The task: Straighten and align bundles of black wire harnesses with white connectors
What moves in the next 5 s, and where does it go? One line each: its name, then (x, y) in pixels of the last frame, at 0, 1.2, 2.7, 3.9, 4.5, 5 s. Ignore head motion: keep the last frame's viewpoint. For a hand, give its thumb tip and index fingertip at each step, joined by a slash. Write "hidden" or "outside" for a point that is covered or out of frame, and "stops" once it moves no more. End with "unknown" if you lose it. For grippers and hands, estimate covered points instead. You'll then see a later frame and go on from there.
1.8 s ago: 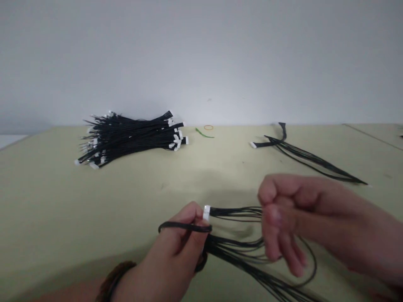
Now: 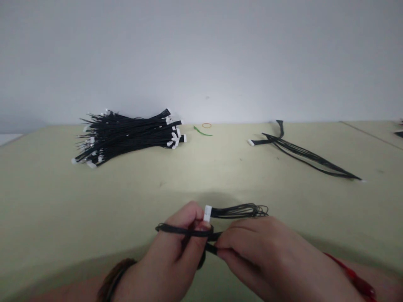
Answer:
black wire harness with white connectors: (215, 236) (218, 238) (215, 231) (218, 235) (220, 246) (220, 247)
left hand: (206, 224)/(204, 242) (210, 216)/(204, 238) (206, 212)/(201, 232) (210, 213)/(204, 234) (208, 233)/(210, 246) (207, 235)/(212, 245)

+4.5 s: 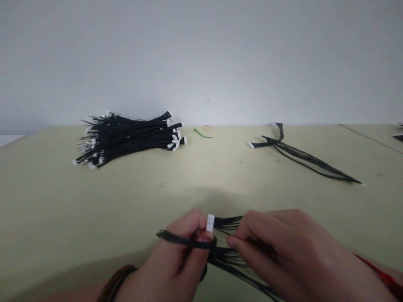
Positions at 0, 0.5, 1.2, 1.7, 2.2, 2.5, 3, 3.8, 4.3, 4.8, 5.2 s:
black wire harness with white connectors: (220, 250) (220, 251) (216, 235) (216, 237) (217, 238) (219, 239) (218, 242) (220, 255) (215, 234) (218, 239) (219, 238)
left hand: (209, 236)/(210, 250) (208, 238)/(212, 249) (209, 216)/(205, 234) (210, 220)/(204, 240) (209, 219)/(205, 239) (210, 217)/(205, 237) (210, 219)/(204, 241) (214, 237)/(217, 254) (207, 215)/(203, 232) (210, 220)/(207, 238) (208, 217)/(203, 237)
right hand: (239, 235)/(248, 250) (243, 243)/(257, 267) (257, 236)/(259, 236) (238, 249)/(240, 270) (233, 252)/(238, 270) (301, 241)/outside (270, 205)/(263, 231) (243, 255)/(252, 274) (253, 259)/(258, 273) (255, 252)/(246, 270) (309, 140)/(301, 151)

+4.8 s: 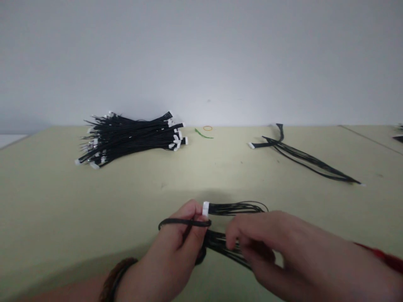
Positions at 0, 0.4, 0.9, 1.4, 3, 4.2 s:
left hand: (209, 216)/(205, 233) (207, 213)/(202, 232) (210, 218)/(205, 237) (208, 224)/(205, 242) (204, 213)/(200, 233) (205, 213)/(199, 231)
right hand: (251, 246)/(242, 263) (303, 140)/(294, 150) (239, 221)/(239, 233) (236, 224)/(234, 231) unknown

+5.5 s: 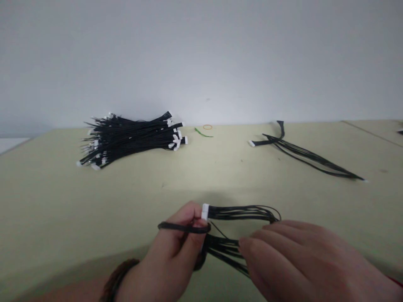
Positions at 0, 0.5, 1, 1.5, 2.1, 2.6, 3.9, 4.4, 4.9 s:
black wire harness with white connectors: (217, 239) (218, 247) (216, 234) (216, 232) (217, 239) (216, 242) (213, 227) (213, 232) (213, 232)
left hand: (209, 217)/(203, 241) (213, 234)/(214, 249) (208, 215)/(203, 236) (206, 212)/(203, 231) (207, 219)/(204, 239) (206, 227)/(206, 243) (204, 208)/(203, 221) (204, 215)/(200, 237) (208, 213)/(201, 232)
right hand: (256, 251)/(262, 278) (247, 242)/(240, 262) (233, 244)/(238, 255) (283, 237)/(283, 288) (237, 224)/(247, 240) (232, 228)/(238, 241) (274, 248)/(263, 249) (225, 246)/(232, 266) (239, 241)/(235, 255)

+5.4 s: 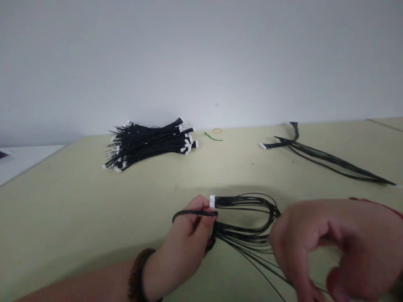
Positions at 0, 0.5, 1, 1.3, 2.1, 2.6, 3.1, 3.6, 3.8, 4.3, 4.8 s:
black wire harness with white connectors: (225, 226) (226, 226) (227, 235) (229, 245) (229, 245) (230, 246) (223, 226) (225, 227) (226, 225) (227, 232) (228, 240)
left hand: (216, 209)/(213, 223) (216, 209)/(213, 222) (219, 216)/(216, 235) (217, 221)/(217, 241) (217, 225)/(216, 244) (221, 224)/(220, 242) (216, 209)/(214, 219) (218, 210)/(216, 221) (219, 208)/(215, 220) (217, 216)/(215, 235) (215, 218)/(216, 239)
right hand: (326, 291)/outside (315, 252)/(310, 260) unknown

